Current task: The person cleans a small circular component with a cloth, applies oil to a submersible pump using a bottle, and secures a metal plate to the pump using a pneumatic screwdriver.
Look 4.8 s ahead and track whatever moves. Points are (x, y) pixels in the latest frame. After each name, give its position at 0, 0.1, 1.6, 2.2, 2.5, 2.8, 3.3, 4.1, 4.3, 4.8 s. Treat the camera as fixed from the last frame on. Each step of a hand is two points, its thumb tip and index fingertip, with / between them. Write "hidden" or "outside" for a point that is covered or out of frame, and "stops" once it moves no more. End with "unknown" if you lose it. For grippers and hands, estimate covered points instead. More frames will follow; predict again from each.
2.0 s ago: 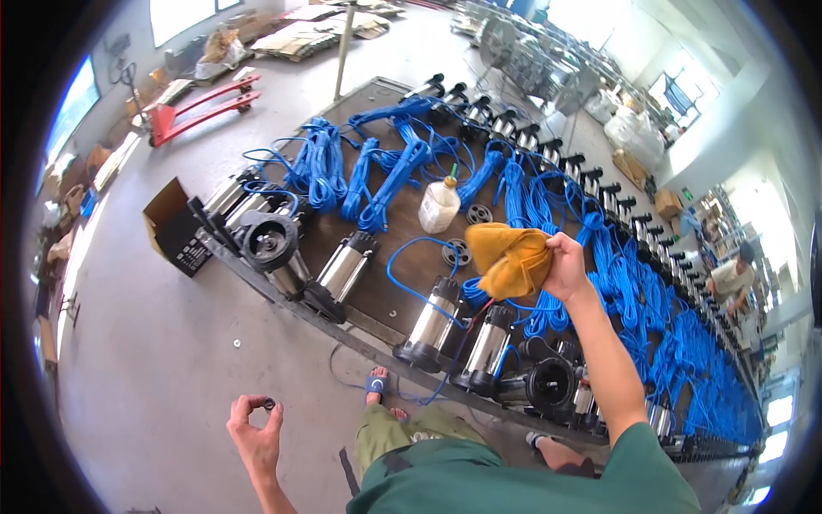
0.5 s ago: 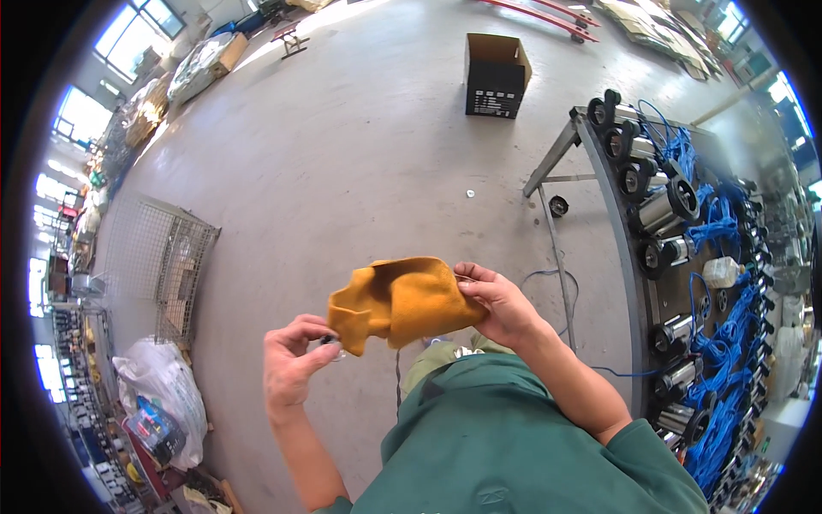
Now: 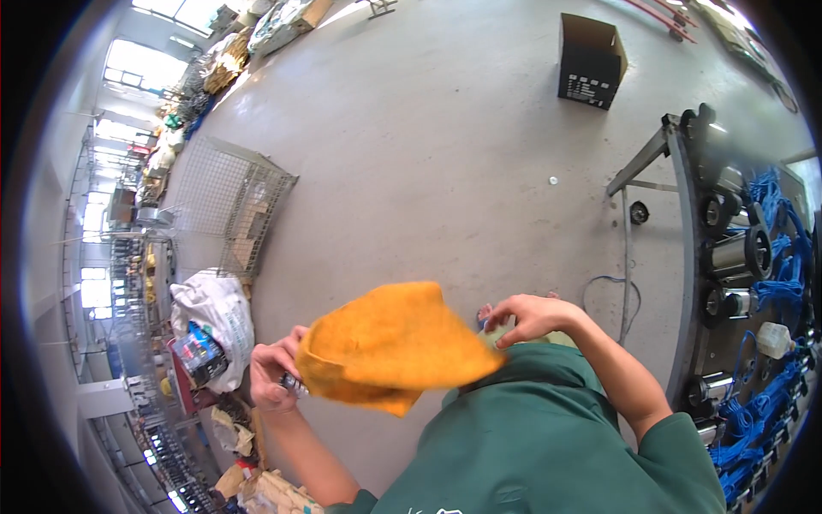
yellow cloth: (392, 347) (387, 362) (456, 307) (424, 332) (422, 365) (449, 338) (438, 318) (437, 334) (439, 346) (436, 353)
small circular spring seal: (293, 384) (297, 394) hidden hidden hidden hidden (396, 377) (391, 359) (383, 357) (392, 366)
left hand: (287, 400)/(296, 377) (297, 411)/(304, 390) (366, 321)/(356, 316) (405, 367)/(398, 348) (407, 380)/(404, 360) (413, 374)/(407, 355) (432, 397)/(398, 356) (419, 382)/(393, 343) (414, 381)/(394, 338) (420, 392)/(402, 351)
right hand: (497, 333)/(486, 316) (479, 336)/(463, 301) (481, 279)/(460, 288) (427, 364)/(420, 337) (428, 382)/(429, 363) (426, 365)/(440, 367) (455, 324)/(440, 325) (439, 351)/(422, 323) (439, 353)/(428, 335) (425, 375)/(418, 350)

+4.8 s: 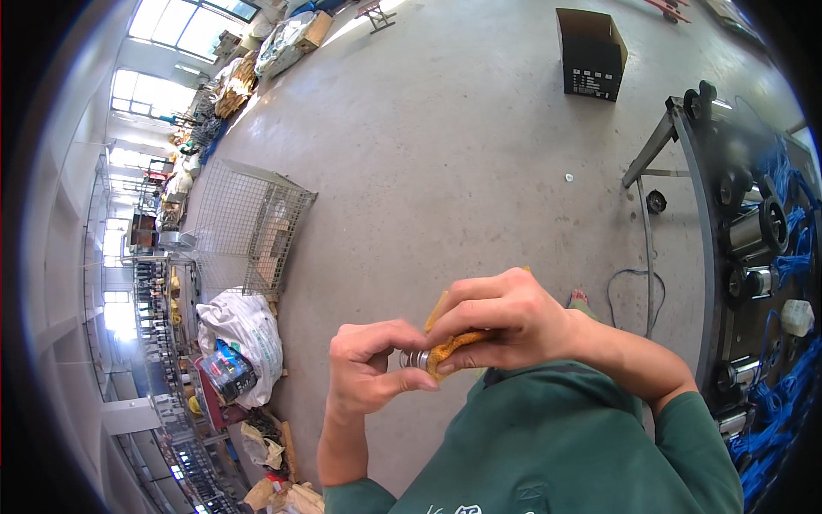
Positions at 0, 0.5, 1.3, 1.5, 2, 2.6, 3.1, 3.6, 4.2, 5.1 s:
yellow cloth: (456, 344) (462, 356) (483, 388) (474, 382) (461, 338) (453, 357) (510, 267) (457, 358) (444, 355) (447, 330)
small circular spring seal: (415, 360) (415, 366) (422, 370) (413, 364) (400, 352) (423, 368) (441, 381) (383, 376) (398, 367) (403, 382)
left hand: (443, 384)/(425, 346) (445, 384)/(427, 346) (463, 390)/(436, 347) (444, 393)/(419, 343) (395, 366)/(418, 334) (406, 343)/(436, 349) (430, 358)/(444, 382) (355, 388)/(384, 358) (386, 371)/(402, 349) (374, 393)/(411, 368)
right hand: (447, 366)/(438, 341) (442, 373)/(450, 359) (446, 344)/(451, 361) (449, 342)/(448, 354) (430, 348)/(436, 331) (452, 367)/(441, 357) (474, 350)/(477, 346) (447, 365)/(436, 351) (421, 358)/(424, 346) (430, 303)/(439, 293)

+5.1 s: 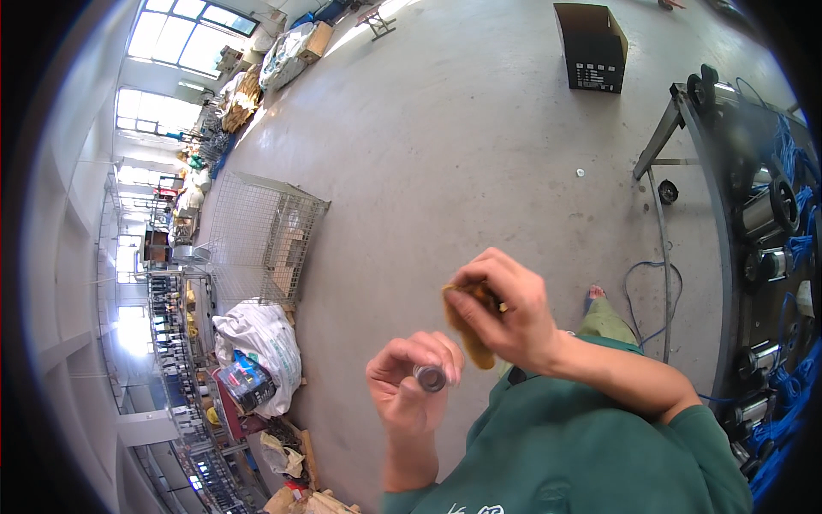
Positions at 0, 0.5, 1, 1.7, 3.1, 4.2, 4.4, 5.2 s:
yellow cloth: (473, 324) (567, 295) (581, 245) (612, 133) (701, 267) hidden hidden (738, 496)
small circular spring seal: (430, 378) (452, 484) (582, 397) (591, 234) (578, 444) hidden hidden hidden
left hand: (401, 391)/(438, 364) outside/(490, 490) (580, 415)/(601, 372) (606, 231)/(591, 222) (580, 421)/(590, 440) unknown
right hand: (454, 297)/(463, 286) (575, 312)/(577, 304) (608, 176)/(598, 178) (661, 91)/(647, 89) (781, 282)/(776, 275) unknown

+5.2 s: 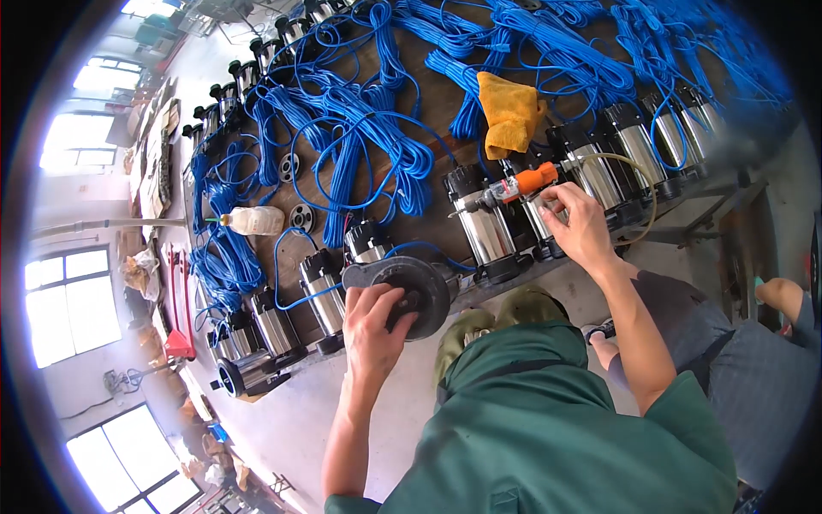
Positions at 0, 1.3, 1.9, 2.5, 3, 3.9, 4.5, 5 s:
yellow cloth: (509, 114) (509, 114) (509, 114) (509, 114) (509, 114) (509, 114) (511, 111) (524, 166)
dark metal plate with center ring: hidden hidden hidden (508, 222) (461, 208) (297, 337) (321, 360) (305, 347)
left hand: (409, 315)/(401, 293) (423, 305)/(419, 280) (498, 227)/(492, 215) (511, 241)/(503, 211) (460, 235)/(441, 187) (284, 360)/(302, 316) (300, 382)/(333, 333) (311, 392)/(302, 306)
right hand: (545, 210)/(548, 198) (547, 248)/(594, 222) (543, 249)/(575, 228) (541, 254)/(581, 223) (486, 179)/(453, 183) (417, 229)/(421, 228) (513, 101)/(527, 88) (541, 101)/(538, 97)

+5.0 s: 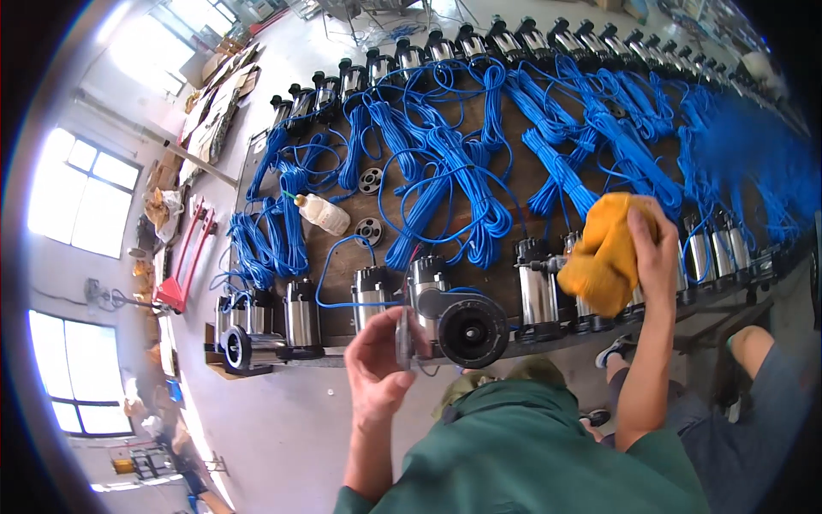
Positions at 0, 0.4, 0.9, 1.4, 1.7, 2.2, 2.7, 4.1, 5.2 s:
yellow cloth: (606, 254) (555, 350) (497, 354) (504, 377) (494, 359) (507, 380) (500, 367) hidden (480, 350)
dark metal plate with center ring: (406, 339) (448, 345) (440, 347) (443, 349) stops
left hand: (409, 379)/(404, 306) (466, 361)/(434, 306) (445, 368)/(422, 312) (444, 372)/(426, 316) (448, 370)/(427, 317) (453, 366)/(432, 317) (447, 366)/(431, 318) (454, 363)/(446, 315) (448, 367)/(439, 319)
right hand: (630, 213)/(625, 208) (556, 323)/(554, 301) (491, 365)/(476, 344) (481, 381)/(466, 362) (488, 360)/(473, 340) (499, 352)/(484, 329) (491, 370)/(488, 354) (466, 356)/(466, 349) (468, 354)/(467, 345)

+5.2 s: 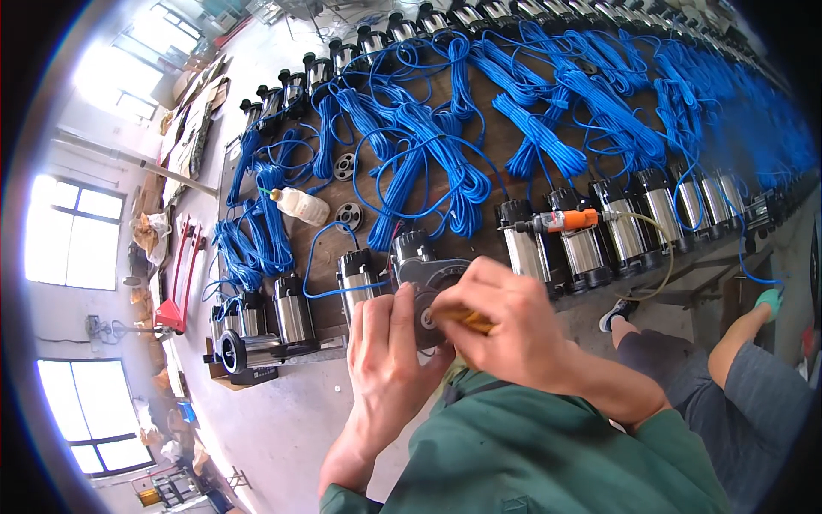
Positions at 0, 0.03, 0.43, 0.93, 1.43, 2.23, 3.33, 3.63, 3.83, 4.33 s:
yellow cloth: (470, 321) (468, 326) (482, 347) (492, 324) (519, 353) (494, 159) stops
dark metal plate with center ring: (428, 319) (426, 320) (423, 328) (428, 342) (422, 333) (394, 348) (348, 361) (354, 355) (360, 343) (452, 389)
left hand: (432, 338)/(410, 286) (432, 339)/(412, 288) (436, 347)/(404, 296) (441, 358)/(408, 307) (434, 349)/(400, 299) (414, 361)/(380, 325) (329, 384)/(359, 335) (326, 370)/(354, 321) (330, 359)/(365, 313) (416, 417)/(438, 355)
right hand: (448, 320)/(444, 309) (445, 324)/(441, 313) (452, 327)/(450, 314) (456, 338)/(449, 318) (468, 332)/(466, 315) (495, 221)/(494, 205) (467, 240)/(471, 241) (479, 257)/(482, 257) (481, 255)/(484, 256) (468, 342)/(462, 342)

